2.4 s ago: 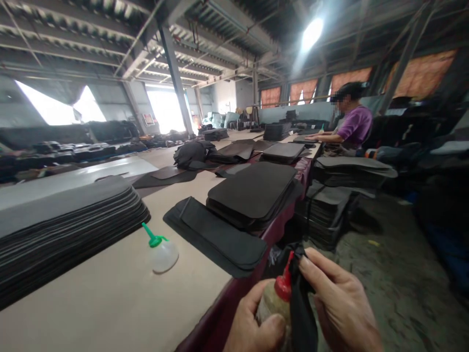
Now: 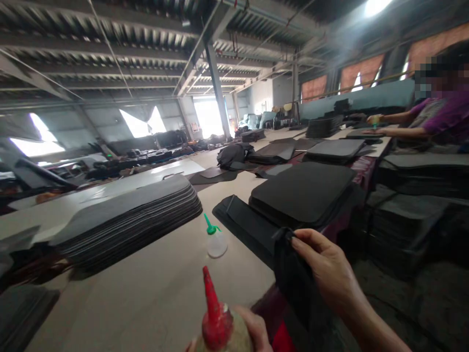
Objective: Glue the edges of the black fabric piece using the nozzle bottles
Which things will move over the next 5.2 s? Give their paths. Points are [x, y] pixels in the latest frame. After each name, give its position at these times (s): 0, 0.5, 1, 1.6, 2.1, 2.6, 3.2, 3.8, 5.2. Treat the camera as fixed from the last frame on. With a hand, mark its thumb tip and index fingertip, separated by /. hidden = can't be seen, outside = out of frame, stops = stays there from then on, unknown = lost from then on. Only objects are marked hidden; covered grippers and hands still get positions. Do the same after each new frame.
glue bottle with red nozzle: [221, 334] hidden hidden outside [338, 350] [330, 336] [331, 334] [330, 331] [336, 332]
folded black fabric piece: [295, 278] [235, 264] stops
right hand: [288, 240]/[290, 239] [254, 242]/[246, 239] [317, 282]/[308, 285] [351, 300]/[347, 304] [351, 299]/[342, 298] [358, 300]/[352, 305] [357, 299]/[352, 302] [350, 294]/[345, 297] [360, 299]/[354, 298]

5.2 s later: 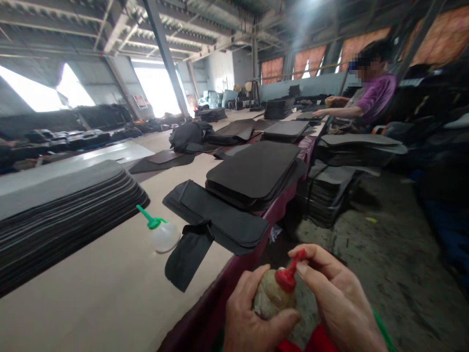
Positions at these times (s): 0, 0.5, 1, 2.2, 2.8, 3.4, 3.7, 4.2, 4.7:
glue bottle with red nozzle: [276, 292] [274, 286] [278, 286] [288, 295] [282, 295] [281, 292] [285, 292] [280, 298] [285, 306]
left hand: [288, 316]/[273, 271] [286, 307]/[268, 263] [294, 306]/[270, 262] [295, 319]/[289, 284] [292, 315]/[285, 279] [291, 313]/[283, 277] [297, 316]/[293, 287] [289, 314]/[290, 291] [275, 305]/[283, 298]
right hand: [294, 261]/[291, 259] [297, 259]/[292, 250] [299, 262]/[297, 272] [328, 255]/[322, 262] [306, 259]/[302, 271] [314, 259]/[311, 276] [317, 259]/[315, 271] [330, 244]/[324, 248] [305, 252]/[300, 246]

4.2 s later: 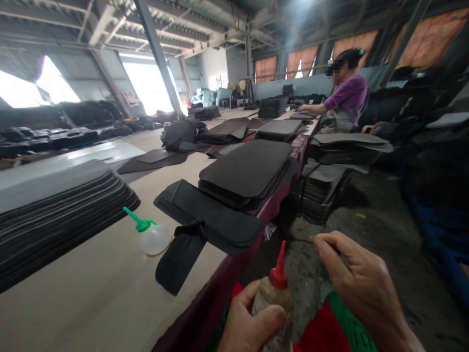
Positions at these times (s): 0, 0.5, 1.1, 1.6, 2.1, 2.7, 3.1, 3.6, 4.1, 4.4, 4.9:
glue bottle with red nozzle: [273, 298] [279, 306] [278, 299] [279, 300] [281, 305] stops
left hand: [283, 314]/[284, 290] [269, 306]/[277, 297] [285, 314]/[281, 295] [285, 319]/[283, 294] unknown
right hand: [322, 242]/[317, 247] [298, 251]/[293, 245] [294, 256]/[296, 269] [296, 257]/[297, 263] [296, 250]/[290, 260] [296, 262]/[296, 260] [296, 255]/[296, 260] [295, 263]/[294, 259] [296, 265]/[298, 263] [296, 260]/[295, 262] [296, 267]/[296, 263]

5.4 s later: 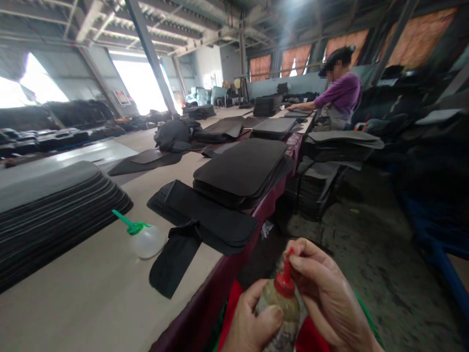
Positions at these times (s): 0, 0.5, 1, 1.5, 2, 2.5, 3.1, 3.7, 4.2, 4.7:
glue bottle with red nozzle: [280, 305] [278, 300] [275, 292] [277, 295] [277, 297] [278, 291] [285, 302] [286, 301] [288, 303] [288, 303]
right hand: [290, 261]/[295, 259] [293, 259]/[288, 255] [292, 254]/[292, 259] [293, 257]/[295, 260] [292, 254]/[286, 255] [298, 252]/[295, 259] [300, 253]/[293, 254] [299, 250]/[299, 262] [306, 253]/[304, 269] [307, 248]/[306, 264]

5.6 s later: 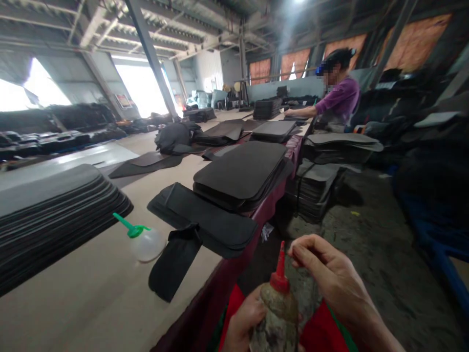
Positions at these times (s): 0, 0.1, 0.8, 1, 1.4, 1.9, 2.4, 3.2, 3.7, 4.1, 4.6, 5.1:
glue bottle with red nozzle: [278, 308] [277, 306] [216, 315] [206, 316] [199, 322] [220, 324] [234, 319] [238, 312] [240, 309] [243, 307] [244, 303] [243, 302]
left hand: [264, 309]/[283, 292] [260, 305]/[280, 289] outside/[224, 281] [190, 347]/[221, 281] [184, 350]/[215, 293] outside/[235, 291] outside/[250, 292] [246, 334]/[255, 287] [248, 327]/[255, 282] [253, 326]/[253, 280] [257, 321]/[254, 279] [257, 316]/[254, 277]
right hand: [292, 246]/[292, 256] [289, 244]/[288, 253] [234, 250]/[240, 274] [211, 257]/[218, 250] [199, 254]/[208, 266] [215, 263]/[214, 274] [236, 261]/[234, 268] [242, 259]/[246, 263] [245, 261]/[244, 260] [248, 265]/[250, 261] [247, 259]/[253, 257] [248, 253]/[250, 256]

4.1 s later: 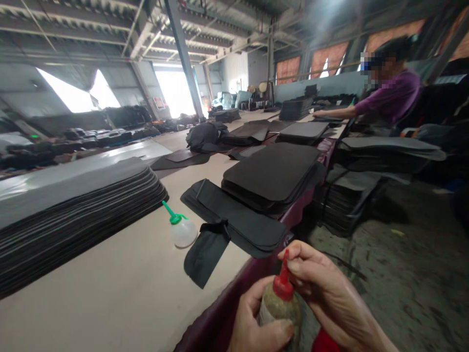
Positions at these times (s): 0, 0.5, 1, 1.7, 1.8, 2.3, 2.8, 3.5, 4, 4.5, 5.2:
glue bottle with red nozzle: [279, 307] [280, 304] [279, 302] [281, 300] [282, 300] [281, 300] [283, 304] [286, 308] [287, 303] [290, 305] [294, 309]
left hand: [290, 329]/[284, 283] [294, 325]/[285, 282] [295, 320]/[286, 280] [295, 320]/[288, 278] [296, 321]/[288, 279] [296, 319]/[289, 278] [295, 324]/[293, 281] [299, 330]/[298, 284] [299, 327]/[292, 280] unknown
right hand: [289, 266]/[288, 263] [288, 260]/[291, 260] [288, 254]/[286, 258] [292, 260]/[293, 258] [292, 264]/[293, 259] [292, 261]/[293, 257] [294, 253]/[287, 260] [293, 262]/[289, 266] [302, 261]/[304, 280] [325, 250]/[324, 262] [309, 253]/[304, 267]

